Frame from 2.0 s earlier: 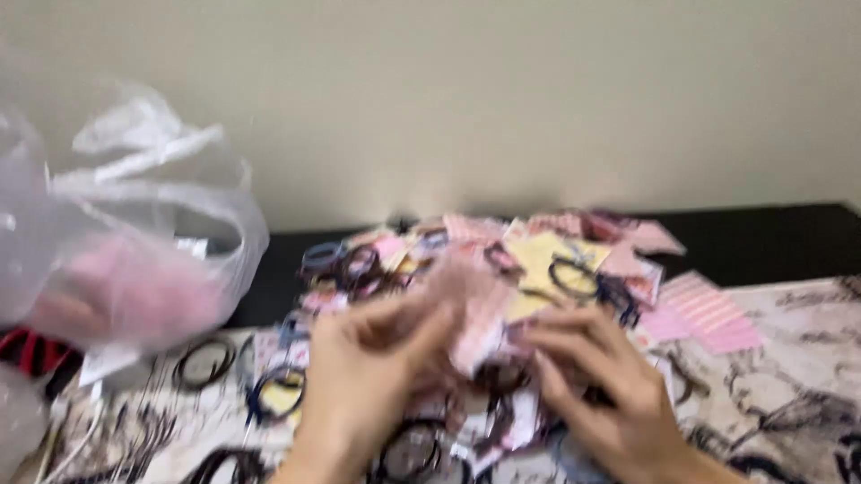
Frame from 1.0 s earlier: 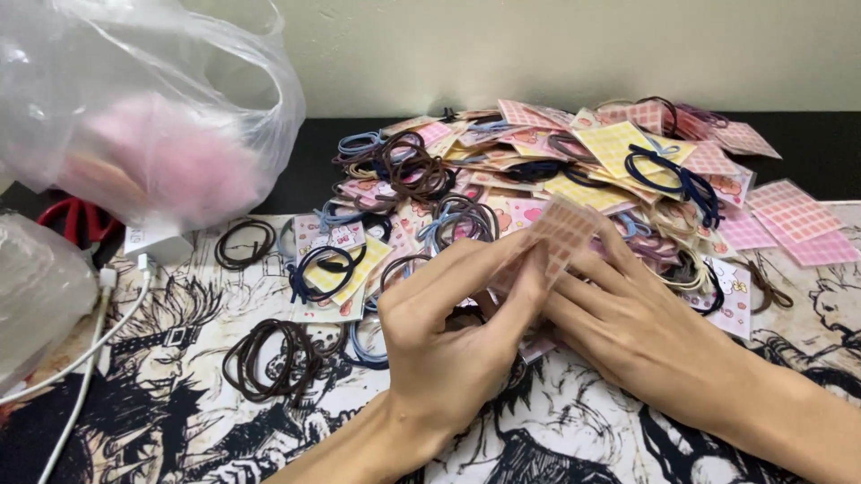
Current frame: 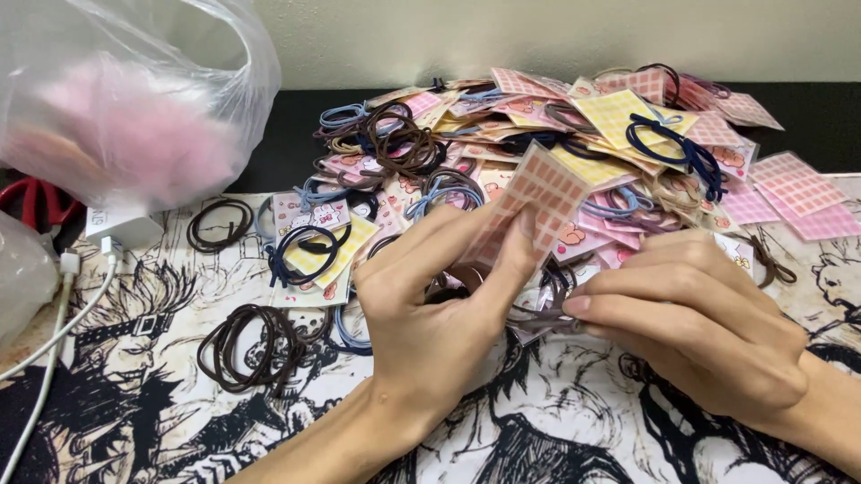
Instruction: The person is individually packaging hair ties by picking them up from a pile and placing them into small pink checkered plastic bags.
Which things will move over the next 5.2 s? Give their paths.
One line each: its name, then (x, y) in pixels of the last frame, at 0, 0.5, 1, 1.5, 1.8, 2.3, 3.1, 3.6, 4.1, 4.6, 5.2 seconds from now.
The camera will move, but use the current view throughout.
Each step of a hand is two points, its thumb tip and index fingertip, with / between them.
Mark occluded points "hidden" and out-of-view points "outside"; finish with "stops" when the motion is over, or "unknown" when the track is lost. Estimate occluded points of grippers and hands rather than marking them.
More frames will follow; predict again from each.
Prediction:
peach-pink checkered small bag: (533, 208) (550, 224) (561, 231) (573, 244) (578, 259) (579, 250) (545, 266) (533, 270) (547, 271) (532, 255) (571, 276)
gray hair tie: (542, 319) (556, 317) (580, 310) (609, 269) (612, 271) (619, 275) (668, 286) (640, 293) (636, 272) (603, 258) (619, 278)
left hand: (522, 221)/(521, 195) (539, 238)/(536, 208) (554, 246)/(553, 214) (582, 270)/(580, 247) (580, 281)/(585, 237) (578, 274)/(590, 241) (560, 268)/(580, 221) (555, 261)/(561, 227) (571, 283)/(575, 227) (560, 251)/(564, 220) (582, 289)/(590, 238)
right hand: (591, 333)/(581, 296) (604, 306)/(561, 296) (619, 292)/(599, 276) (617, 237)/(619, 213) (611, 236)/(602, 211) (610, 241)/(613, 223) (633, 249)/(627, 229) (591, 284)/(606, 263) (608, 252)/(612, 233) (614, 242)/(598, 216) (590, 295)/(573, 257)

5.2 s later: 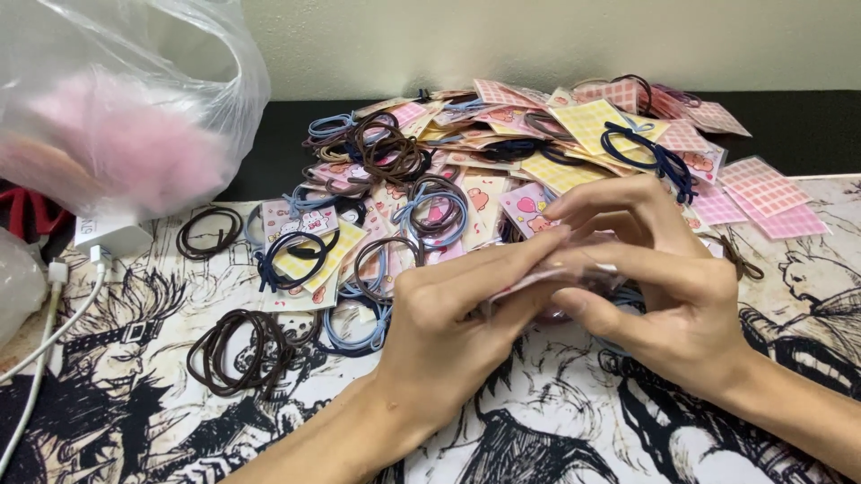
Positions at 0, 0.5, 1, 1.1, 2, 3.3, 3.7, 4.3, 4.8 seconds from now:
peach-pink checkered small bag: (545, 274) (560, 240) (562, 242) (565, 246) (569, 259) (524, 229) (521, 228) (503, 250) (530, 277)
left hand: (555, 286)/(560, 237) (553, 260)/(552, 232) (536, 262)/(535, 228) (534, 266)/(538, 228) (544, 272)/(552, 230) (529, 238)/(526, 211) (531, 253)/(523, 222) (520, 236)/(520, 217) (539, 249)/(538, 231)
right hand: (564, 292)/(547, 256) (579, 251)/(563, 238) (574, 270)/(543, 250) (569, 280)/(542, 256) (564, 296)/(534, 267) (568, 258)/(565, 210) (582, 236)/(576, 204) (571, 262)/(585, 162) (573, 249)/(554, 202)

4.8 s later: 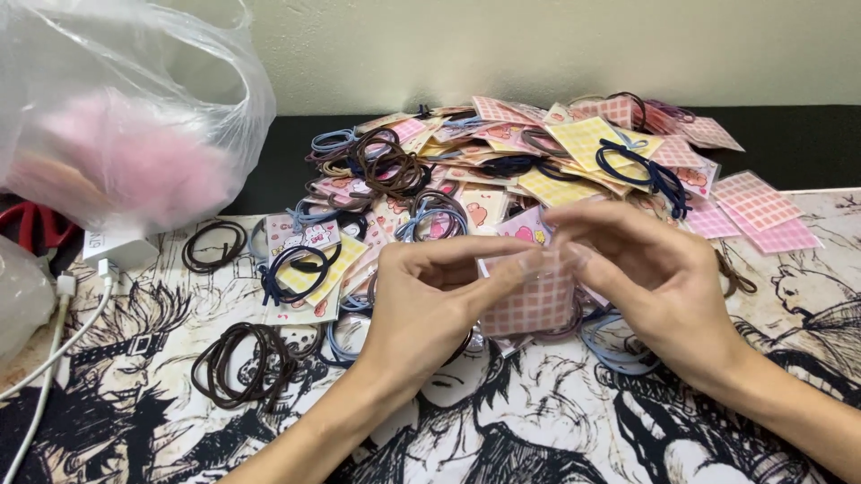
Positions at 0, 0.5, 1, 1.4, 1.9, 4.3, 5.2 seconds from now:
peach-pink checkered small bag: (526, 290) (531, 278) (539, 272) (538, 268) (538, 278) (514, 259) (579, 225)
left hand: (534, 264)/(534, 246) (516, 263)/(520, 248) (524, 286)/(522, 242) (531, 283)/(531, 260) (530, 298)/(526, 261) (486, 234)/(501, 237) (463, 144)/(489, 135)
right hand: (568, 263)/(549, 217) (577, 237)/(552, 230) (584, 238)/(562, 225) (606, 220)/(557, 217) (574, 257)/(554, 216) (617, 341)/(670, 443) (649, 188)/(615, 192)

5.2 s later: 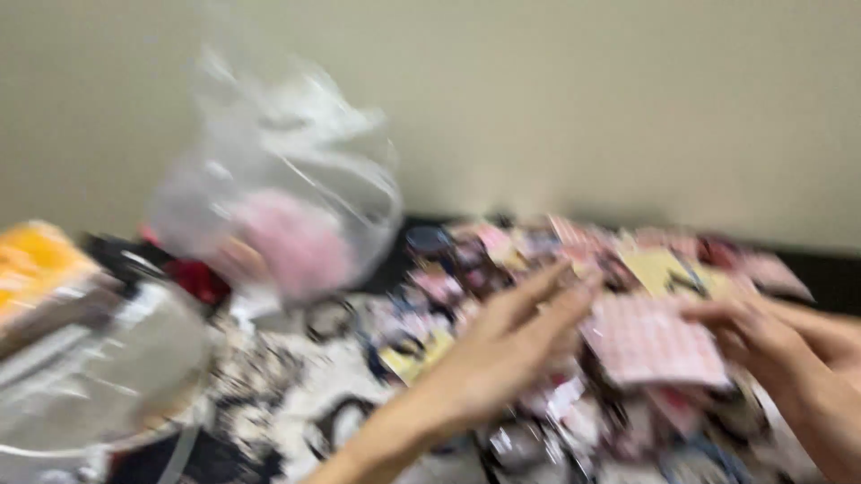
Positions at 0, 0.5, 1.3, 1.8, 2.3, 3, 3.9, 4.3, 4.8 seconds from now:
bright pink checkered small bag: hidden hidden hidden hidden hidden hidden hidden (524, 338) (510, 267)
purple hair tie: hidden hidden hidden hidden (520, 328) (520, 328) (611, 293) (623, 298) (642, 254)
light blue hair tie: (515, 324) (515, 324) (515, 324) (515, 324) (585, 281) (640, 317) stops
brown hair tie: hidden hidden hidden hidden (522, 325) (522, 325) (610, 299) (614, 306) (625, 274)
left hand: (589, 288)/(587, 266) outside outside/(189, 1) (498, 298)/(468, 317) (426, 296)/(408, 308) (459, 342)/(430, 348) (534, 387)/(510, 367) (520, 346)/(511, 352) (492, 254)/(496, 251)

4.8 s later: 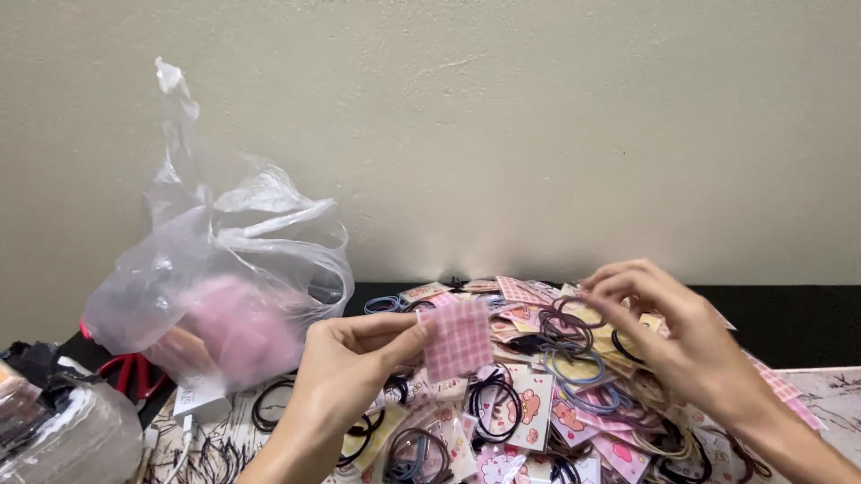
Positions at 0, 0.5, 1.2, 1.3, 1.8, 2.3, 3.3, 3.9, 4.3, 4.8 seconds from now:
bright pink checkered small bag: (455, 339) (536, 426) (551, 448) (551, 459) (551, 464) (547, 444) (552, 448) (543, 466) (517, 473) (539, 466)
purple hair tie: (576, 315) (599, 377) (610, 453) (609, 458) (604, 450) (619, 466) (646, 447) (641, 483) outside (618, 472)
left hand: (435, 329)/(441, 324) (528, 432)/(529, 378) (558, 462)/(544, 424) (562, 466)/(556, 436) outside/(557, 427) (552, 468)/(541, 416) (533, 450)/(521, 408) (555, 471)/(565, 438) (552, 468)/(546, 427) (562, 477)/(550, 436)
right hand: (598, 312)/(583, 307) (621, 362)/(608, 359) (590, 444)/(581, 412) (585, 441)/(576, 416) (576, 452)/(569, 420) (575, 451)/(572, 426) (596, 419)/(590, 425) (585, 459)/(578, 442) outside (585, 469)/(580, 451)

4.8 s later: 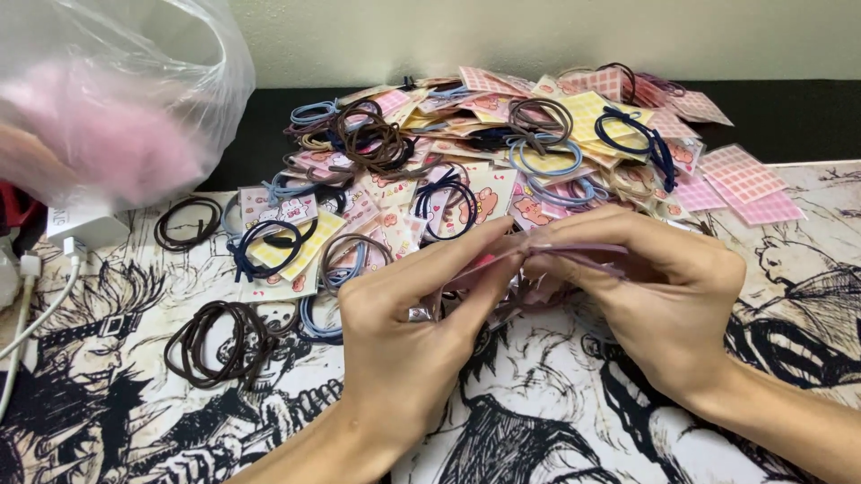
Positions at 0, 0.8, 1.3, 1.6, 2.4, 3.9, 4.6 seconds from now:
bright pink checkered small bag: (487, 261) (465, 262) (486, 272) (490, 275) (494, 244) (535, 250) (547, 229)
purple hair tie: (581, 258) (542, 248) (553, 257) (554, 250) (568, 238) hidden hidden
left hand: (513, 270)/(502, 222) (504, 263)/(493, 230) (519, 277)/(516, 234) (535, 283)/(532, 231) (520, 255)/(510, 216) (544, 287)/(526, 210) (491, 249)/(480, 216)
right hand: (542, 261)/(538, 242) (532, 265)/(522, 238) (531, 268)/(515, 250) (536, 255)/(524, 252) (544, 239)/(530, 219) (545, 256)/(511, 257) (546, 255)/(511, 227)

